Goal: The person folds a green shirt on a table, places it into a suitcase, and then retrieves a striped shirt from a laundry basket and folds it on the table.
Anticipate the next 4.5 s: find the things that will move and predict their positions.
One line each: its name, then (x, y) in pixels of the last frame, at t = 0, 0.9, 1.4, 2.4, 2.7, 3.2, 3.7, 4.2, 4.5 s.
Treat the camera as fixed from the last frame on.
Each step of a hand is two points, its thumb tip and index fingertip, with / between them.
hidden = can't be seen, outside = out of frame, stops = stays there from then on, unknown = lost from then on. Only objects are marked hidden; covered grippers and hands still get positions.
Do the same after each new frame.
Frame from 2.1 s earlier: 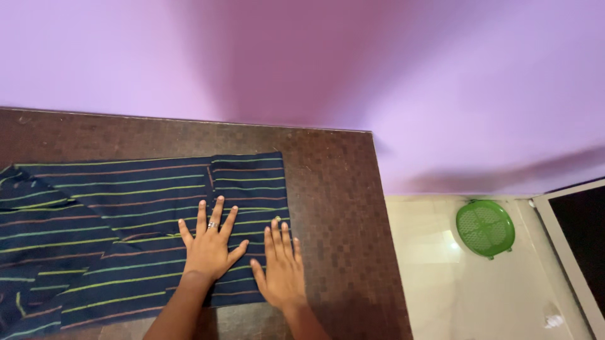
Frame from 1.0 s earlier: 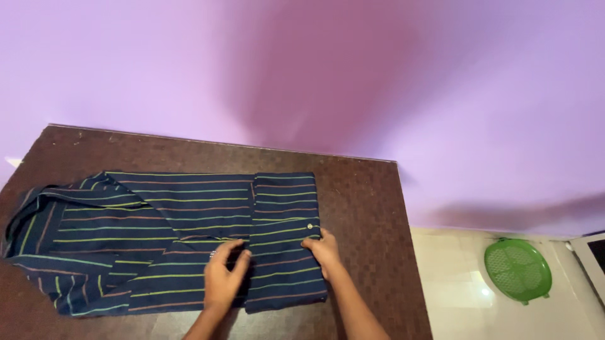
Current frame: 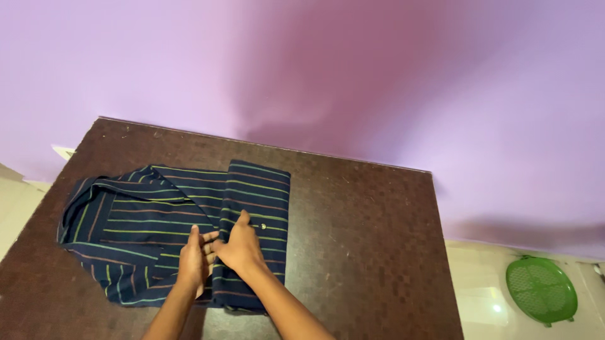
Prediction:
navy striped shirt: (180, 236) (258, 234) (275, 249) (267, 262) (267, 266) (267, 261) stops
left hand: (199, 227)/(219, 233) (247, 241)/(230, 235) (217, 272)/(201, 269) (188, 306)/(189, 314) (200, 315)/(186, 305) (254, 313)/(246, 280) (253, 308)/(247, 274) stops
right hand: (217, 242)/(249, 211) (277, 271)/(290, 268) (319, 270)/(325, 260) (344, 276)/(346, 277) (339, 282)/(348, 277) (292, 306)/(296, 272) (289, 301)/(293, 267) (257, 314)/(267, 275) (288, 308)/(294, 272)

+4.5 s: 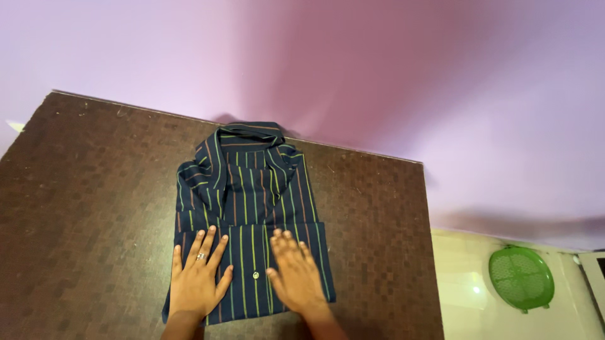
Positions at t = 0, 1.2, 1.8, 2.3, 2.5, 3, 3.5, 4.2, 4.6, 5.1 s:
navy striped shirt: (248, 224) (248, 224) (237, 225) (238, 241) (240, 235) (245, 232) (242, 230) (239, 258) (242, 245) (247, 235)
left hand: (230, 267)/(225, 235) (210, 314)/(215, 268) (185, 307)/(207, 276) (159, 259)/(173, 238) (161, 240)/(148, 220) (176, 305)/(177, 243) (170, 296)/(175, 264) (159, 245)/(156, 224) (213, 259)/(201, 227) (226, 258)/(215, 221)
right hand: (266, 272)/(274, 239) (287, 318)/(288, 265) (303, 287)/(287, 272) (316, 252)/(311, 241) (318, 238)/(319, 225) (305, 302)/(308, 241) (318, 285)/(310, 257) (320, 220)/(325, 211) (283, 250)/(291, 220) (268, 243)/(280, 213)

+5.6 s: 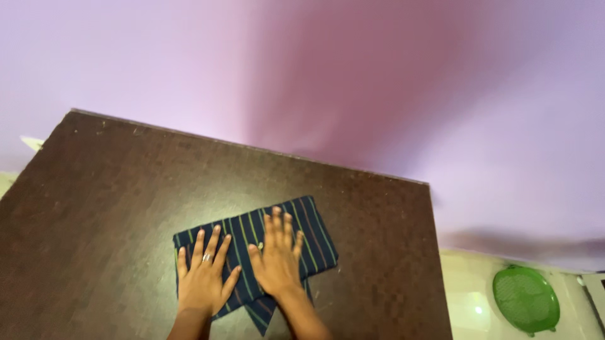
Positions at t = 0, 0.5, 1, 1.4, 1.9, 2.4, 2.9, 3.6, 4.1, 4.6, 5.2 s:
navy striped shirt: (253, 257) (253, 257) (253, 257) (253, 257) (254, 242) (264, 237) (271, 251) (264, 264) (292, 263) (292, 275) (307, 272)
left hand: (238, 268)/(226, 236) (237, 267)/(227, 234) (237, 266)/(226, 234) (236, 265)/(226, 232) (241, 262)/(229, 229) (273, 279)/(258, 286) (254, 273)/(252, 246) (253, 320)/(245, 280) (256, 265)/(230, 253) (249, 269)/(238, 295) (283, 276)/(277, 276)
right hand: (253, 249)/(274, 222) (242, 259)/(251, 226) (279, 249)/(290, 219) (266, 274)/(293, 242) (268, 272)/(289, 236) (283, 278)/(298, 252) (303, 295)/(294, 262) (320, 300)/(336, 276) (321, 286)/(336, 291) (335, 292)/(332, 280) (342, 290)/(340, 284)

